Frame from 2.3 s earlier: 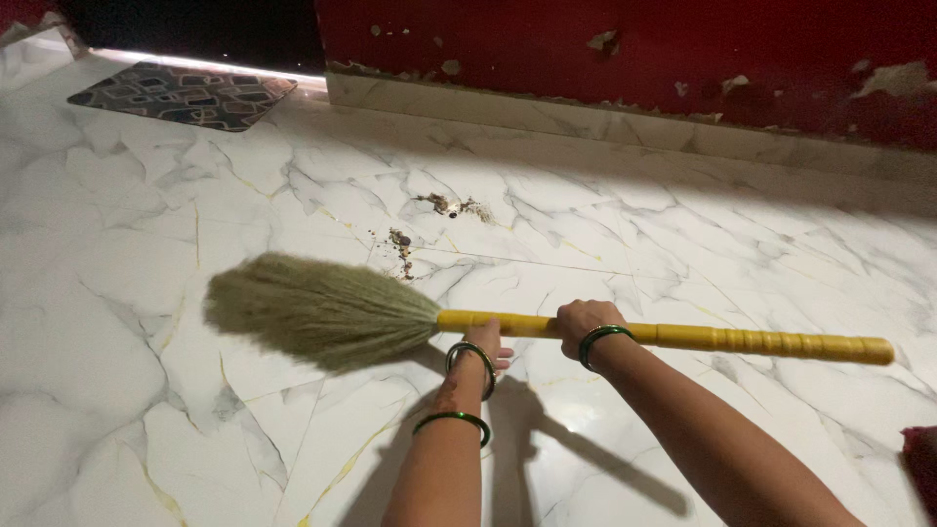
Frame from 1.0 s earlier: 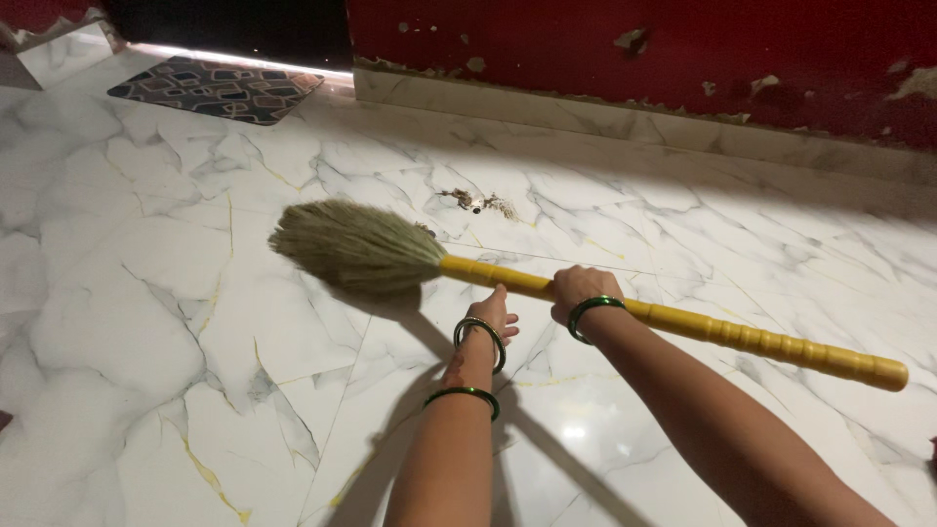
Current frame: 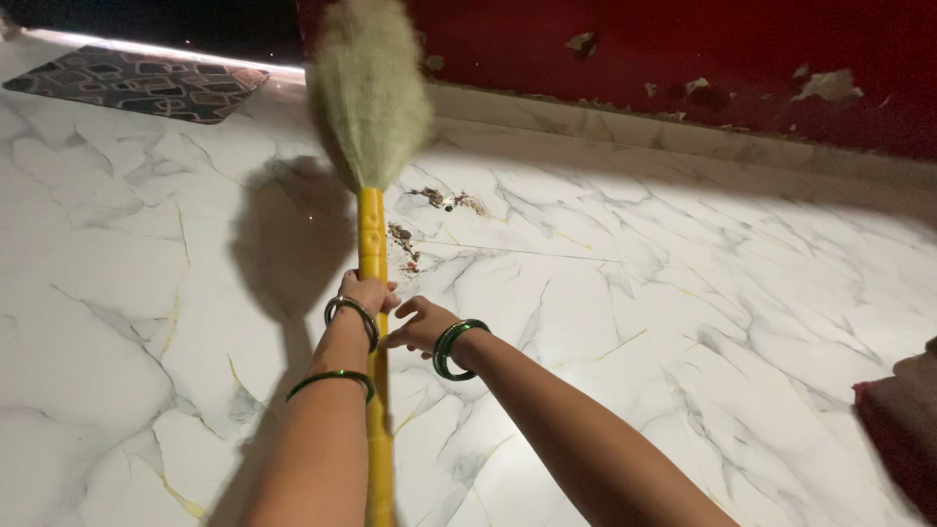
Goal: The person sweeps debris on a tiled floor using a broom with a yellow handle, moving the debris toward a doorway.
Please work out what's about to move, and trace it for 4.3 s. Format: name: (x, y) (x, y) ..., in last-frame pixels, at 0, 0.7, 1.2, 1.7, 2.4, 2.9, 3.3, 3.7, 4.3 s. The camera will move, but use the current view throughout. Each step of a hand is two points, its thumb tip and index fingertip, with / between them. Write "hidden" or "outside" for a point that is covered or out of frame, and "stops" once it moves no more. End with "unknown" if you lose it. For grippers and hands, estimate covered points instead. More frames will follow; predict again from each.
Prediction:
grass broom with yellow handle: (372, 234) (410, 320) (374, 353) (319, 366) (282, 335) (270, 279) (301, 339) (282, 360) (240, 275)
brown dirt and debris: (427, 220) (427, 220) (427, 220) (427, 220) (408, 200) (398, 191) (239, 208) (239, 208) (410, 178)
left hand: (393, 299)/(371, 278) (379, 365)/(383, 332) (380, 358)/(349, 379) (318, 374)/(293, 364) (291, 342)/(260, 350) (273, 286)/(245, 303) (304, 348)/(280, 355) (286, 365)/(253, 370) (249, 281)/(216, 302)
right hand: (389, 347)/(404, 319) (414, 296)/(420, 307) (393, 335)/(380, 354) (326, 366)/(324, 383) (316, 341)/(329, 334) (326, 316)/(345, 312) (323, 333)/(330, 335) (310, 365)/(327, 367) (347, 337)/(365, 346)

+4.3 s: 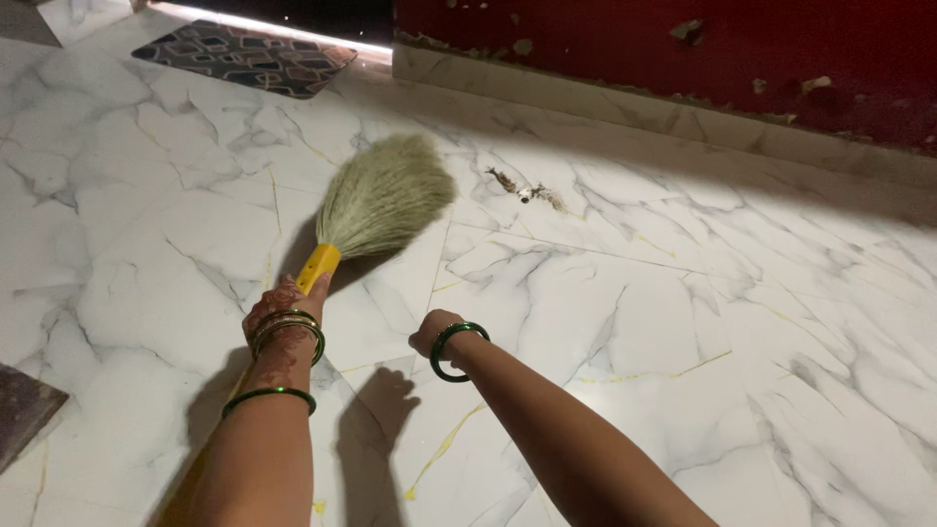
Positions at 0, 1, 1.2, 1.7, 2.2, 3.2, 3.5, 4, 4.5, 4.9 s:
grass broom with yellow handle: (318, 268) (531, 277) (556, 293) (538, 303) (481, 287) (511, 248) (566, 251) (600, 293) (506, 278) (489, 249)
brown dirt and debris: (515, 190) (448, 197) (448, 197) (448, 197) (452, 188) (421, 196) stops
left hand: (326, 275)/(293, 292) (541, 282)/(498, 283) (564, 308)/(530, 308) (546, 314)/(517, 315) (490, 298)/(459, 300) (485, 260)/(478, 280) (542, 272)/(523, 264) (582, 338)/(580, 349) (491, 320)/(482, 334) (477, 309)/(468, 326)
right hand: (415, 339)/(430, 350) (545, 301)/(555, 289) (557, 309)/(558, 307) (549, 333)/(546, 310) (542, 336)/(535, 335) (497, 253)/(495, 278) (549, 258)/(550, 273) (576, 300)/(578, 309) (491, 309)/(491, 322) (472, 283)/(473, 301)

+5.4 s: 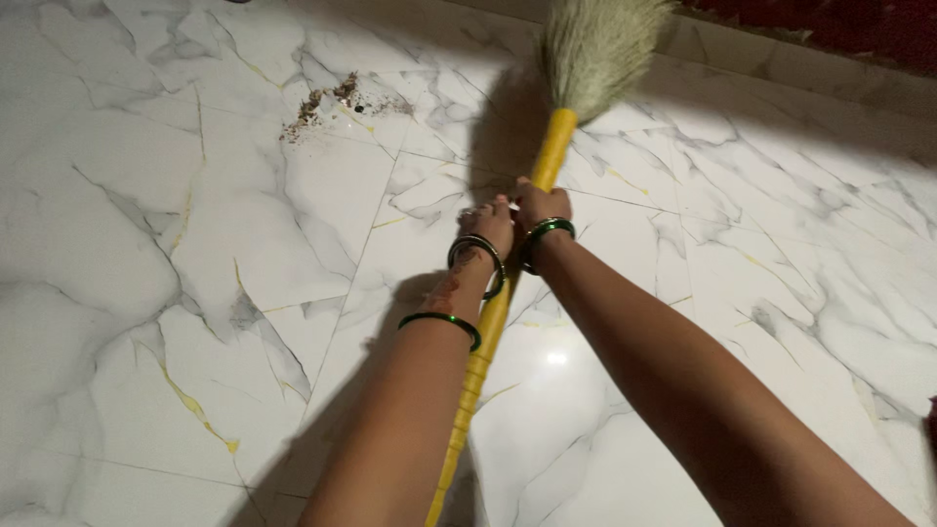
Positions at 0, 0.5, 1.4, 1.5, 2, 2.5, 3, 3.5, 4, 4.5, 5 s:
grass broom with yellow handle: (552, 151) (554, 223) (446, 182) (465, 167) (631, 164) (647, 234) (511, 207) (587, 168) (777, 246) (918, 294) (875, 299)
left hand: (502, 193)/(495, 211) (542, 240)/(531, 271) (472, 211)/(463, 229) (489, 201)/(479, 225) (584, 222)/(561, 236) (577, 253)/(553, 268) (488, 227)/(468, 250) (593, 205)/(564, 225) (753, 258)/(720, 272) (817, 306)/(792, 315) (779, 279)/(765, 284)
right hand: (521, 179)/(529, 192) (532, 249)/(560, 250) (447, 233)/(472, 220) (465, 222)/(490, 208) (613, 229)/(630, 196) (625, 263)/(638, 252) (491, 241)/(524, 222) (592, 209)/(600, 186) (773, 251)/(747, 254) (847, 302)/(882, 302) (823, 312)/(830, 315)

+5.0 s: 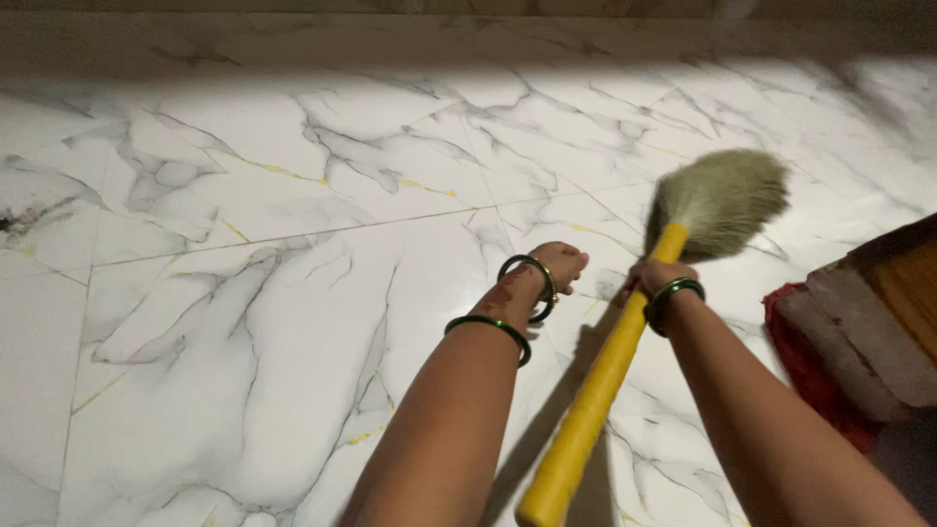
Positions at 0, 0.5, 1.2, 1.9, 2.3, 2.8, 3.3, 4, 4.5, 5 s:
grass broom with yellow handle: (666, 250) (537, 241) (398, 225) (521, 205) (608, 286) (536, 264) (411, 244) (442, 190) (568, 208) (542, 170)
left hand: (588, 256)/(582, 261) (520, 246)/(507, 274) (429, 240)/(419, 251) (540, 244)/(520, 250) (599, 307)/(580, 320) (537, 297)/(526, 309) (446, 265)/(433, 277) (477, 208)/(456, 227) (515, 231)/(507, 247) (463, 206)/(465, 229)
right hand: (632, 276)/(638, 276) (531, 290)/(542, 271) (407, 284)/(415, 257) (526, 264)/(520, 272) (577, 314)/(571, 327) (513, 309)/(537, 317) (404, 299)/(427, 287) (471, 279)/(478, 282) (537, 246)/(541, 248) (523, 214)/(535, 211)

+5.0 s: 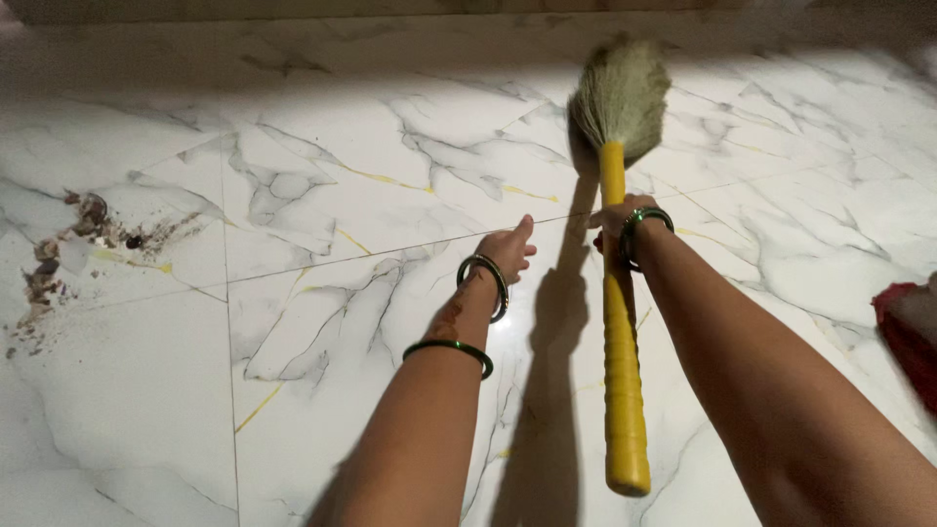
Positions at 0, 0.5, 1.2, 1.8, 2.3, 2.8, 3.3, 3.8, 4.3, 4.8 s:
grass broom with yellow handle: (612, 176) (519, 151) (362, 182) (365, 180) (546, 175) (502, 165) (341, 174) (276, 192) (304, 152) (332, 197)
left hand: (531, 216)/(527, 238) (478, 203)/(480, 229) (365, 202)/(397, 223) (421, 203)/(414, 226) (489, 191)/(488, 217) (439, 204)/(449, 225) (342, 187)/(372, 222) (302, 193)/(335, 224) (361, 198)/(316, 206) (356, 249)/(314, 238)
right hand: (591, 223)/(603, 219) (524, 210)/(531, 188) (397, 251)/(397, 197) (409, 258)/(424, 220) (525, 233)/(535, 223) (508, 222)/(521, 218) (361, 239)/(380, 213) (329, 264)/(336, 230) (346, 285)/(369, 204) (326, 354)/(355, 264)

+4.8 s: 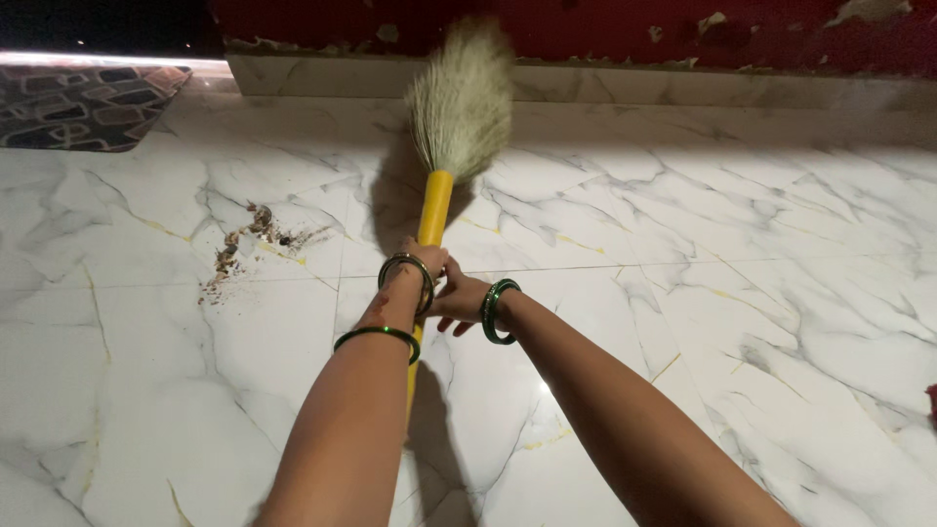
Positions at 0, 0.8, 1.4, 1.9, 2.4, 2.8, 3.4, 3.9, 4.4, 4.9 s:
grass broom with yellow handle: (433, 211) (462, 274) (417, 291) (322, 281) (394, 248) (460, 299) (374, 298) (289, 270) (398, 238) (524, 285)
brown dirt and debris: (253, 242) (253, 242) (253, 242) (249, 246) (250, 245) (250, 245) (250, 245) (235, 247) (242, 243) (242, 243)
left hand: (444, 252)/(413, 242) (462, 286)/(439, 319) (420, 311)/(395, 332) (334, 292)/(302, 318) (395, 262)/(374, 295) (449, 315)/(420, 323) (378, 316)/(350, 329) (296, 281)/(268, 309) (403, 256)/(374, 281) (525, 294)/(492, 301)
right hand: (414, 315)/(442, 261) (458, 291)/(492, 281) (433, 304)/(465, 296) (418, 313)/(447, 291) (407, 281)/(441, 281) (448, 309)/(478, 302) (411, 339)/(442, 311) (409, 334)/(439, 305) (416, 309)/(453, 283) (490, 333)/(520, 311)

